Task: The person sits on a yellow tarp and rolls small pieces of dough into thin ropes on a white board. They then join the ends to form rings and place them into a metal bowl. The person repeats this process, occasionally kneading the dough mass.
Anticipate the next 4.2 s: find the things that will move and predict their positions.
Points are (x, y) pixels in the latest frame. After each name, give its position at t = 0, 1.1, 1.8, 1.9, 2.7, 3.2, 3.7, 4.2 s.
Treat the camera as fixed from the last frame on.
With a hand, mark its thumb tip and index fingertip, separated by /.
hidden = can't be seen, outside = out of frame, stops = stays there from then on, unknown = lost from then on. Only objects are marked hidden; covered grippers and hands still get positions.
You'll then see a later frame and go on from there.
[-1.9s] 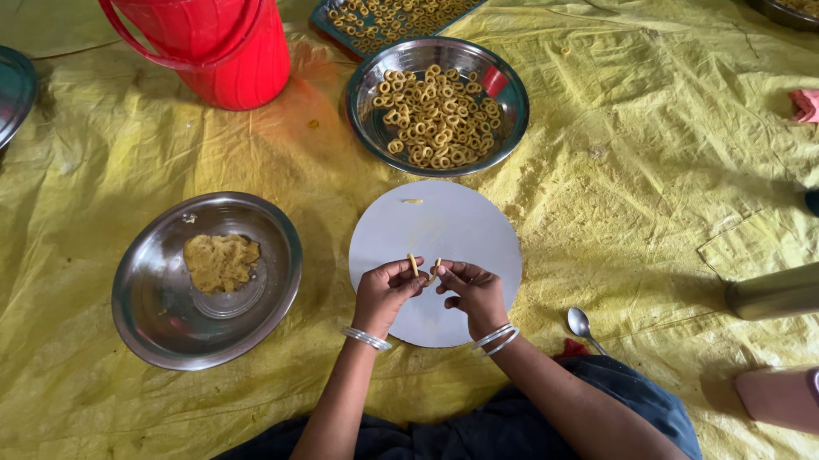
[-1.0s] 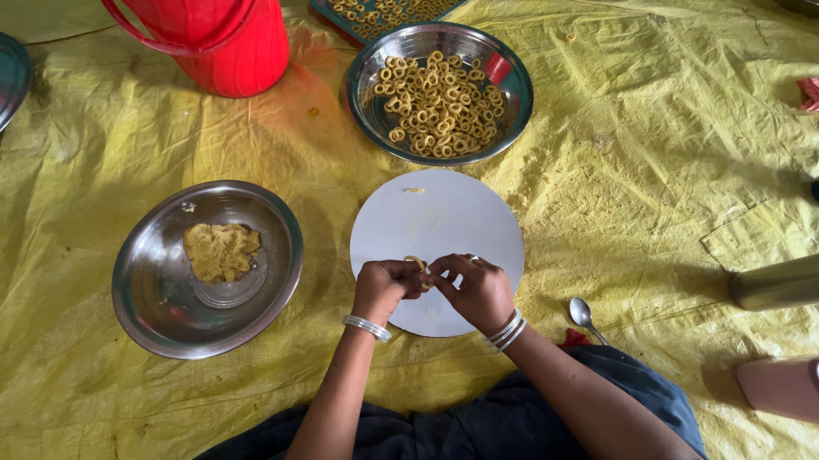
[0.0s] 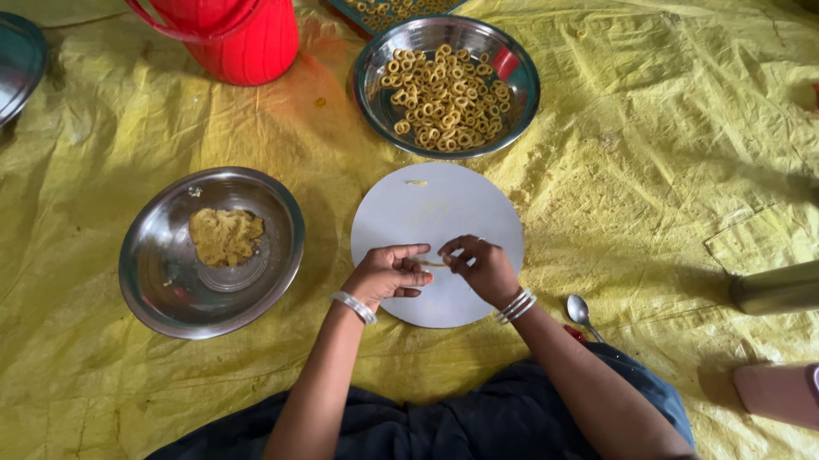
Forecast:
thin dough rope: (433, 264) (428, 255) (430, 257) (432, 256) (433, 286) (456, 270) stops
left hand: (425, 275)/(426, 249) (422, 257)/(427, 253) (428, 262)/(429, 255) (428, 267)/(426, 251) (429, 280)/(416, 245) (433, 284)/(428, 256) (431, 267)/(433, 256) (435, 102)/(436, 93)
right hand: (445, 259)/(445, 252) (448, 254)/(446, 246) (438, 270)/(442, 261) (437, 271)/(444, 261) (439, 285)/(427, 274) (451, 265)/(449, 258) stops

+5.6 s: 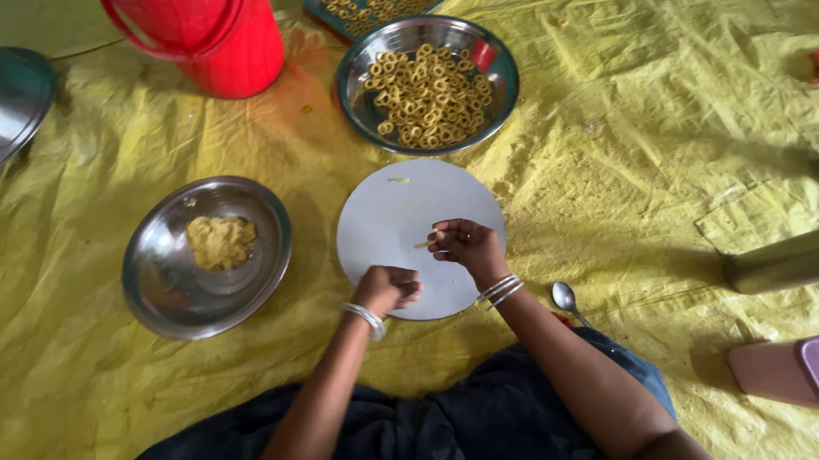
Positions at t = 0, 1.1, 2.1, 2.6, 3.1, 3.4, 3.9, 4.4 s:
steel mixing bowl: (206, 257) (206, 257) (206, 257) (206, 257) (222, 254) (243, 239) (344, 273) (315, 239)
lump of yellow dough: (220, 241) (220, 241) (220, 241) (220, 241) (220, 241) (238, 240) (301, 271) (348, 213)
thin dough rope: (426, 243) (425, 268) (422, 169) hidden hidden hidden hidden hidden
left hand: (412, 277)/(417, 269) (422, 261)/(417, 241) (413, 165)/(409, 152) (342, 207)/(338, 192) (206, 298)/(187, 302) (238, 278)/(240, 278) (311, 298)/(313, 285) (287, 281)/(288, 267)
right hand: (442, 236)/(437, 229) (424, 259)/(421, 253) (437, 253)/(431, 246) (436, 253)/(432, 245) (437, 269)/(432, 264) (393, 282)/(388, 275) (333, 283)/(341, 207) (400, 172)/(399, 166)

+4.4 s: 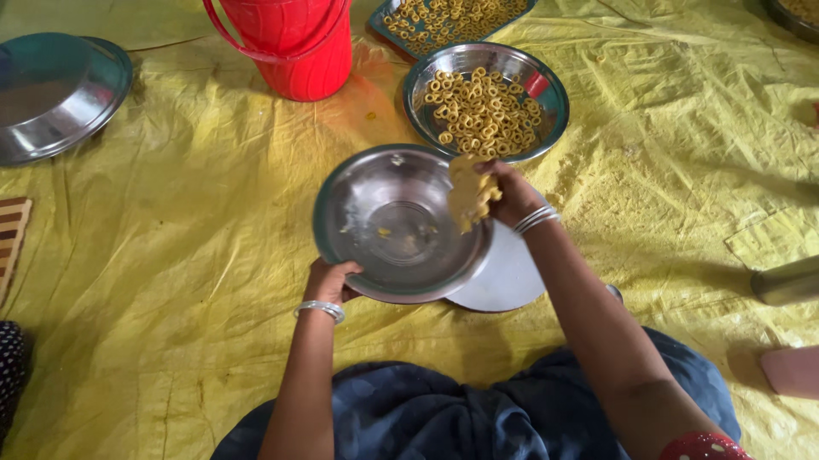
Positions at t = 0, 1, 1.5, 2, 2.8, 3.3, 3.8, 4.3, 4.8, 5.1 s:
steel mixing bowl: (403, 224) (359, 166) (402, 168) (392, 174) (315, 189) (271, 200) stops
lump of yellow dough: (471, 192) (478, 197) (478, 197) (478, 197) (478, 197) (476, 202) (478, 198) (497, 226) (481, 209) (481, 235)
left hand: (359, 265)/(356, 254) (341, 232)/(327, 219) (369, 234)/(359, 217) (363, 238)/(351, 218) (255, 234)/(265, 195) (275, 247)/(262, 245) (318, 241)/(328, 241) (435, 257)/(425, 208) (426, 246)/(422, 210) (427, 250)/(419, 209)
right hand: (481, 169)/(468, 166) (468, 184)/(478, 163) (421, 194)/(396, 182) (429, 237)/(420, 235) (527, 239)/(525, 236) (462, 216)/(487, 174) (481, 221)/(491, 186) (487, 272)/(488, 231) (458, 214)/(476, 206) (470, 259)/(478, 224)

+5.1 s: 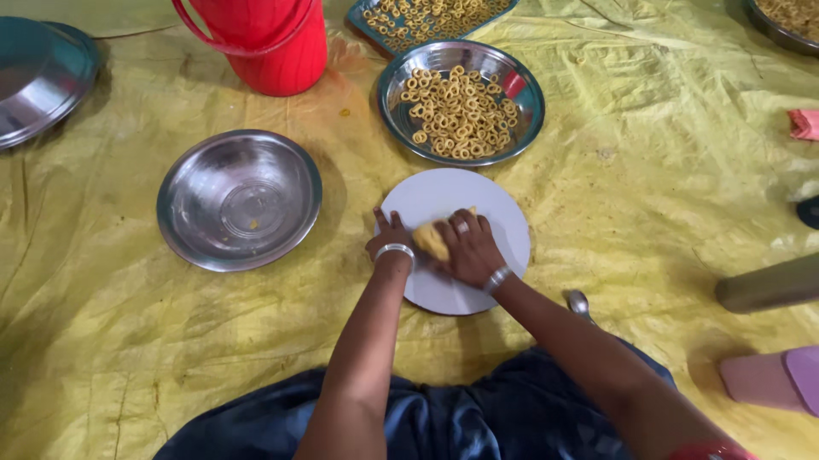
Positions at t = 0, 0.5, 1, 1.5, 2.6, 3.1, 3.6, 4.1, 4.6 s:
lump of yellow dough: (433, 240) (433, 242) (420, 216) (427, 248) (444, 231) (442, 198) (449, 263) (431, 243) (461, 241)
right hand: (436, 262)/(444, 227) (431, 261)/(443, 231) (417, 221)/(430, 200) (441, 263)/(437, 225) (420, 251)/(456, 204) (441, 168)/(452, 182) (459, 287)/(459, 258) (432, 241)/(441, 231) (498, 263)/(476, 250)

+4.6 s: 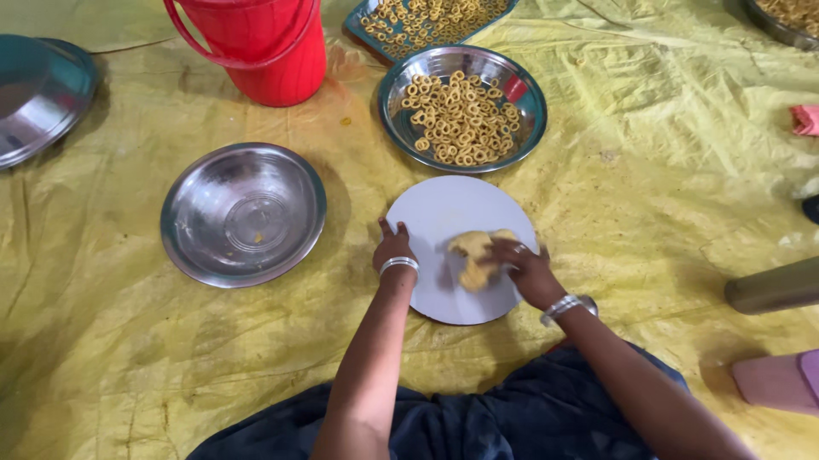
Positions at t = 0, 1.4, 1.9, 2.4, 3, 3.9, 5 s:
lump of yellow dough: (477, 256) (464, 270) (452, 247) (476, 254) (456, 245) (435, 214) (480, 273)
right hand: (510, 271)/(487, 260) (475, 291)/(465, 241) (438, 228)/(451, 221) (499, 283)/(472, 270) (454, 233)/(441, 223) (446, 220)/(437, 200) (490, 265)/(510, 236)

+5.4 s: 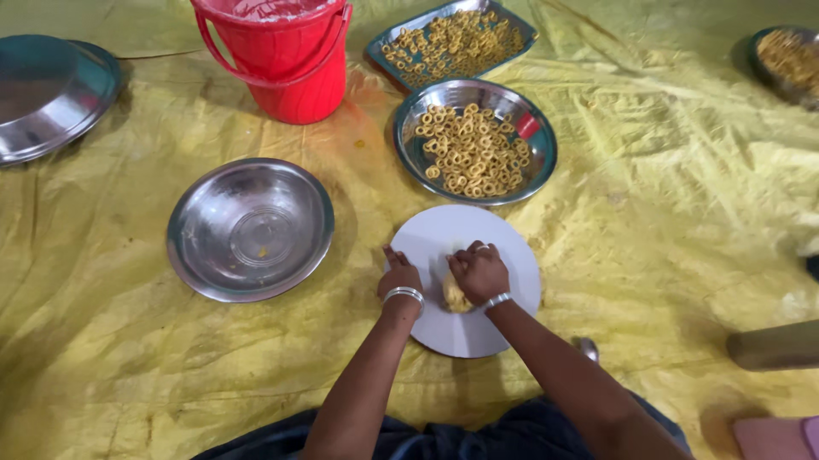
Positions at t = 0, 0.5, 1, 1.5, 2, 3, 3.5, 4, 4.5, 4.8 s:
lump of yellow dough: (456, 289) (481, 275) (478, 282) (456, 235) (448, 298) (491, 290) (454, 242) (471, 290) (459, 229) (456, 250)
left hand: (407, 281)/(394, 249) (410, 278)/(396, 246) (404, 290)/(406, 262) (404, 279)/(394, 257) (405, 278)/(403, 263) (406, 269)/(389, 252) (405, 294)/(399, 258) (409, 283)/(399, 256) (410, 280)/(399, 250) (409, 262)/(388, 259)
right hand: (451, 261)/(456, 264) (476, 296)/(483, 258) (473, 307)/(474, 271) (449, 240)/(468, 231) (452, 319)/(453, 283) (478, 309)/(510, 275) (436, 216)/(456, 224) (474, 322)/(480, 283) (463, 239)/(468, 223) (462, 280)/(464, 243)

